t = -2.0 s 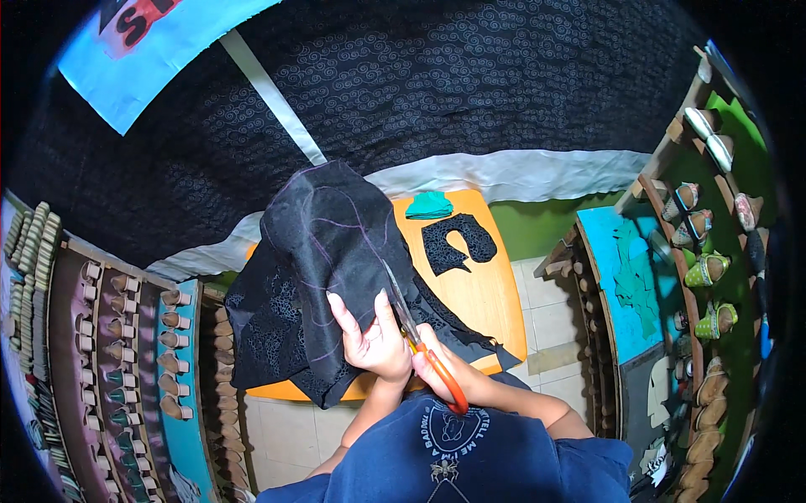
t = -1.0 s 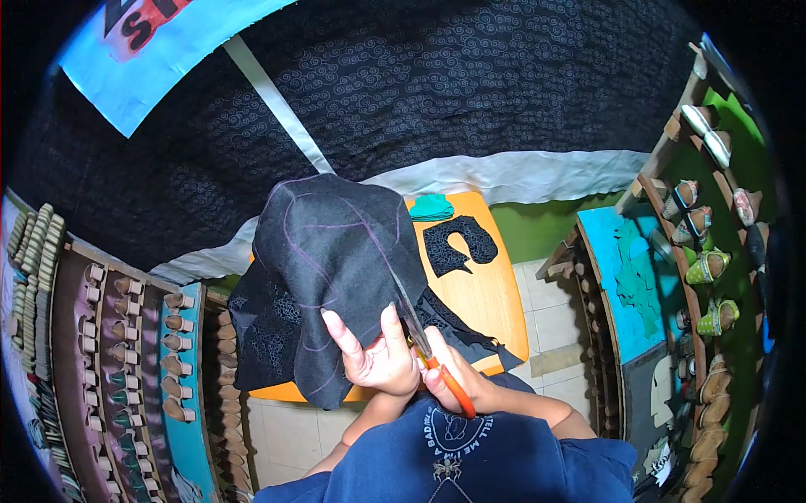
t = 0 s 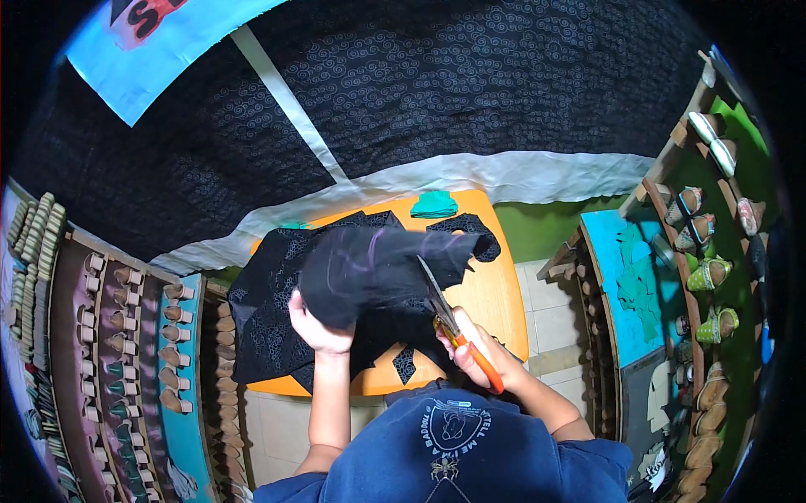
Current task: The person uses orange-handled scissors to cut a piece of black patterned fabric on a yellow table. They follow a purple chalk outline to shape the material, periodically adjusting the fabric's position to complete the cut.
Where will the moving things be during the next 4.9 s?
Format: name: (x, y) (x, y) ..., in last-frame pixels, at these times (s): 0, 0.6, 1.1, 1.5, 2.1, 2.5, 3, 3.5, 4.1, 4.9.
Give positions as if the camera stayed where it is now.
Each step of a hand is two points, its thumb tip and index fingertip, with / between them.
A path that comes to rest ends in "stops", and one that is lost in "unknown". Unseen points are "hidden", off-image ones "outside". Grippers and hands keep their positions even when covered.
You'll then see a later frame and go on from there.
orange-handled scissors: (453, 331) (469, 332) (466, 340) (449, 323) (447, 338) (459, 341) (469, 344) (469, 342) (472, 344) (472, 348)
black fabric piece with purple chalk outline: (378, 270) (382, 278) (381, 256) (375, 265) (362, 320) (371, 293) (371, 281) (373, 282) stops
left hand: (293, 290)/(319, 258) (308, 224)/(332, 256) (340, 265)/(345, 228) (350, 263)/(358, 233) (335, 294)/(344, 279) (344, 301)/(351, 258) (339, 294)/(355, 242) (341, 293)/(366, 230) (336, 291)/(354, 232) (337, 301)/(357, 232)
right hand: (451, 350)/(450, 335) (470, 353)/(467, 335) (464, 358)/(466, 347) (449, 327)/(449, 345) (449, 345)/(459, 355) (460, 353)/(467, 355) (469, 363)/(472, 358) (465, 360)/(471, 351) (471, 369)/(473, 353) (473, 376)/(471, 353)

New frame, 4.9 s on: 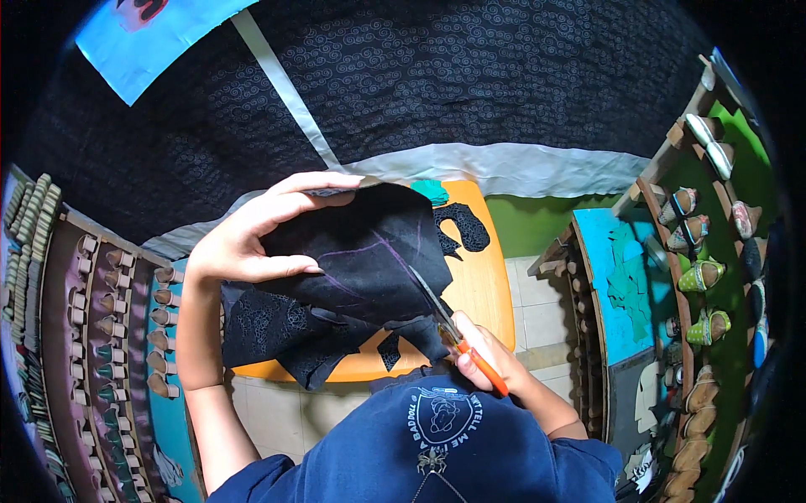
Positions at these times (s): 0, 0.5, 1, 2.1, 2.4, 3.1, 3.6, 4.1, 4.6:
black fabric piece with purple chalk outline: (359, 255) (360, 254) (361, 256) (374, 270) (376, 273) (391, 298) (383, 293) stops
left hand: (317, 276)/(340, 207) (320, 278)/(344, 207) (325, 283)/(352, 209) (348, 304)/(344, 242) (349, 317)/(336, 237) (386, 334)/(347, 271) (367, 334)/(342, 273) stops
right hand: (454, 360)/(455, 339) (453, 353)/(455, 334) (453, 355)/(454, 335) (454, 343)/(450, 333) (455, 343)/(448, 333) (465, 342)/(449, 325) stops

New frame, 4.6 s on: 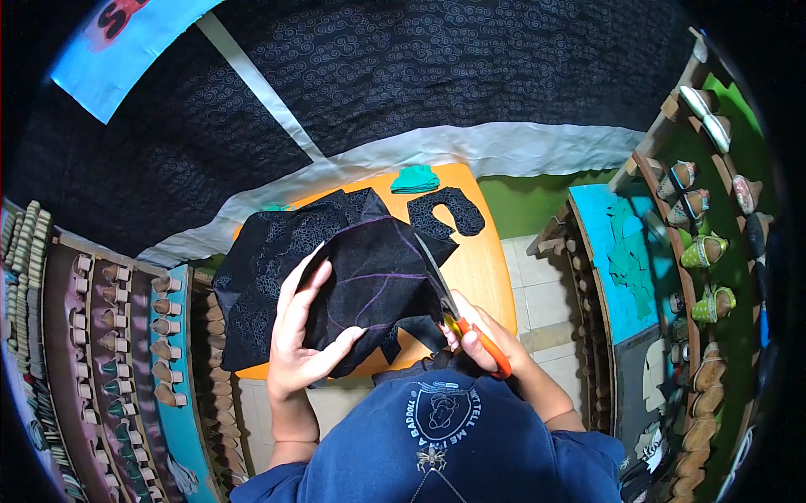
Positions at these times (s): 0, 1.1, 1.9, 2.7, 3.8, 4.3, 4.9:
left hand: (360, 332)/(330, 273) (363, 334)/(324, 269) (360, 333)/(324, 269) (352, 330)/(324, 268) (353, 325)/(342, 249) (354, 331)/(341, 249) (360, 333)/(346, 255)

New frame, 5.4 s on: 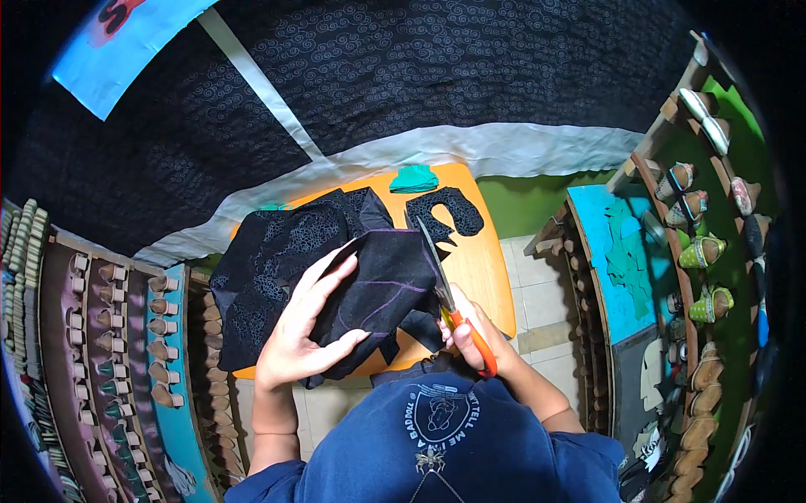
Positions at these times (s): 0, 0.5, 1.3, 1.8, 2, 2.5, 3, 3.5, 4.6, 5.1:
orange-handled scissors: (452, 311) (453, 309) (449, 306) (447, 297) (448, 297) (452, 262) (425, 203) (432, 176) (429, 282) (430, 282)
black fabric piece with purple chalk outline: (377, 293) (379, 290) (381, 291) (382, 292) (383, 293) (368, 271) (362, 260) (359, 250) (345, 243) (347, 242)
right hand: (455, 329)/(448, 314) (457, 328)/(446, 313) (452, 320)/(444, 314) (448, 312)/(442, 303) (447, 310)/(442, 303) (434, 281)/(449, 273) (401, 234)/(417, 212) (398, 198)/(416, 184) (426, 297)/(426, 295) (428, 293)/(423, 293)

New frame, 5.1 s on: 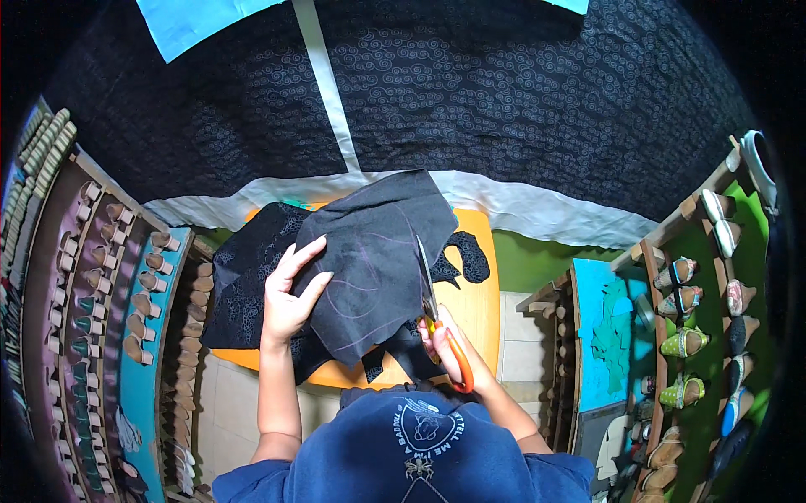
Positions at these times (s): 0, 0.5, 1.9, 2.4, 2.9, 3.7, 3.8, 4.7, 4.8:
left hand: (329, 278)/(323, 245) (330, 287)/(316, 248) (338, 299)/(323, 257) (349, 308)/(334, 255) (351, 313)/(335, 257) (348, 314)/(329, 255) (347, 313)/(329, 254) (349, 320)/(334, 259) (348, 319)/(335, 260)
right hand: (431, 327)/(424, 325) (432, 334)/(429, 333) (440, 337)/(435, 334) (441, 332)/(438, 327) (441, 328)/(437, 326) (441, 333)/(436, 330) (441, 333)/(436, 330) (448, 332)/(438, 326) (448, 332)/(438, 325)

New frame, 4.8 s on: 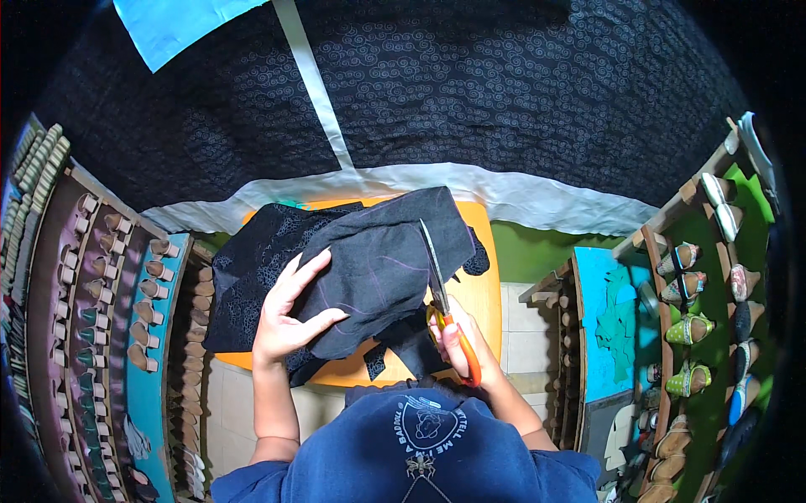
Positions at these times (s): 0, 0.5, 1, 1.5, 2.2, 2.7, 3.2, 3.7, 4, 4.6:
orange-handled scissors: (446, 311) (449, 309) (450, 313) (451, 308) (451, 313) (458, 312) (462, 316) (467, 308) (462, 303) (462, 303)
black fabric piece with purple chalk outline: (378, 265) (376, 269) (373, 271) (378, 279) (374, 279) (370, 280) (368, 279) (380, 253) (379, 251) (372, 236)
left hand: (344, 319)/(327, 259) (341, 319)/(329, 258) (338, 317)/(331, 255) (343, 321)/(340, 260) (338, 319)/(339, 260) (331, 317)/(345, 258) (328, 308)/(349, 250) (323, 293)/(313, 219) (317, 261)/(303, 242) (319, 269)/(316, 254)
right hand: (445, 327)/(436, 320) (447, 326)/(440, 319) (444, 324)/(443, 323) (454, 325)/(434, 311) (456, 327)/(442, 318) (457, 328)/(454, 319) (459, 332)/(465, 326) (473, 323)/(462, 322) (474, 316)/(456, 320) (472, 315)/(455, 318)

